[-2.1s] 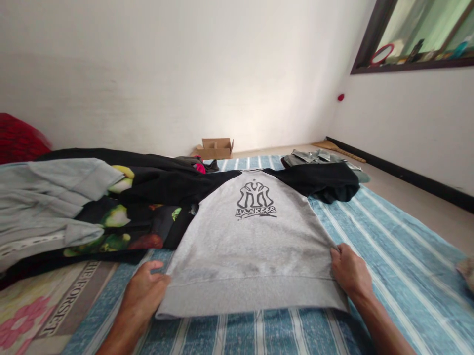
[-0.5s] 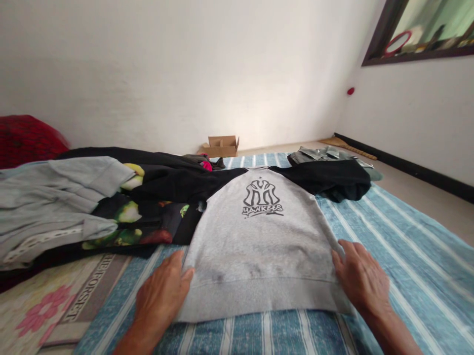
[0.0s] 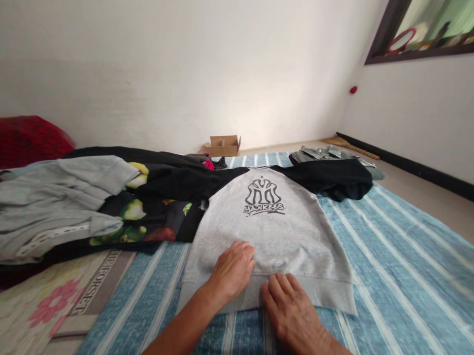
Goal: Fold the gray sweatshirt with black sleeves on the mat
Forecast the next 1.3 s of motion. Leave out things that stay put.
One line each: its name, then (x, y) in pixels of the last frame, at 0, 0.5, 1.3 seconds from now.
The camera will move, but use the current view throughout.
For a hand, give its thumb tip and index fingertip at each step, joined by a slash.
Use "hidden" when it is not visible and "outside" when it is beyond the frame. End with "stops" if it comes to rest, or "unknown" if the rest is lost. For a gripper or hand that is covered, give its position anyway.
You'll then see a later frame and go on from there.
left hand: (251, 261)/(254, 264) (253, 266)/(256, 263) (248, 275)/(252, 256)
right hand: (269, 299)/(261, 288) (266, 299)/(265, 303) (272, 304)/(262, 293)

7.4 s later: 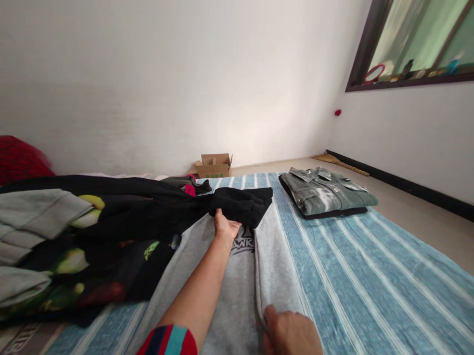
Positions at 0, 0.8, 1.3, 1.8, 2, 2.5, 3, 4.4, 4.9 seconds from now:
gray sweatshirt with black sleeves: (238, 268) (237, 276) (236, 279) (232, 277) (232, 277) (232, 277) (232, 277) (232, 277) (231, 266)
left hand: (221, 203)/(231, 199) (225, 209)/(231, 207) (232, 222)/(232, 225) (282, 313)/(280, 287) (284, 320)/(281, 285) (279, 306)/(280, 283) outside/(298, 330) outside/(280, 319) (264, 201)/(267, 200)
right hand: (277, 336)/(269, 327) (263, 347)/(268, 346) (309, 350)/(305, 345) outside outside outside outside (284, 299)/(277, 297) (258, 227)/(258, 221)

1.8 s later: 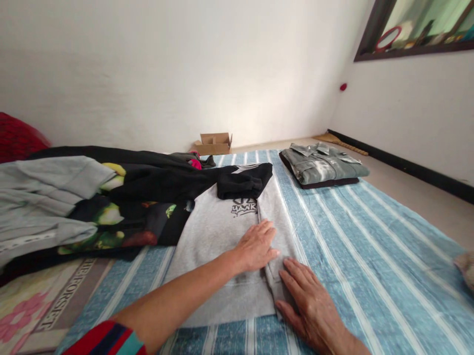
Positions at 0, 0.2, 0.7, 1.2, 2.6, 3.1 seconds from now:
left hand: (278, 251)/(276, 236) (279, 255)/(278, 235) (275, 248)/(276, 234) (285, 283)/(290, 259) (270, 275)/(276, 254) (264, 172)/(266, 171)
right hand: (282, 298)/(278, 274) (286, 299)/(284, 273) (292, 306)/(285, 288) (318, 282)/(311, 273) (279, 240)/(274, 240) (258, 194)/(258, 190)

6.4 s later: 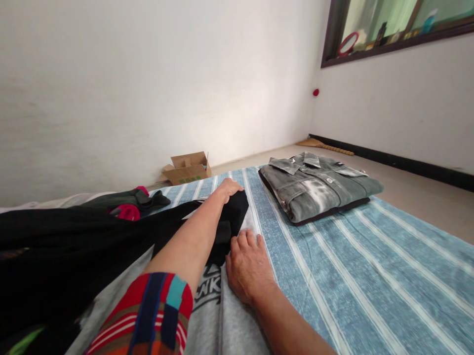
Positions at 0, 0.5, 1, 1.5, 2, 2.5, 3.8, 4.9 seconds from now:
gray sweatshirt with black sleeves: (201, 318) (206, 321) (193, 327) (194, 328) (191, 331) (199, 326) (188, 339) hidden
left hand: (244, 189)/(242, 189) (245, 189)/(245, 184) (246, 206)/(248, 207) (244, 207)/(248, 204) (217, 222)/(221, 217) (192, 227)/(191, 226) (212, 261)/(211, 250) unknown

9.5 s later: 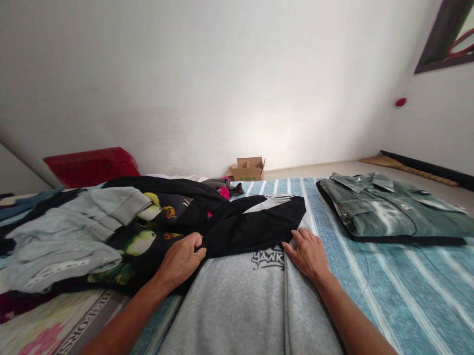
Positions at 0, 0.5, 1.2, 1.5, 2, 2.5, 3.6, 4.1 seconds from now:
left hand: (203, 248)/(199, 249) (201, 233)/(194, 235) (198, 219)/(198, 216) (201, 223)/(204, 219) (203, 232)/(202, 235) (199, 214)/(196, 218) (206, 248)/(199, 249) (194, 219)/(190, 215)

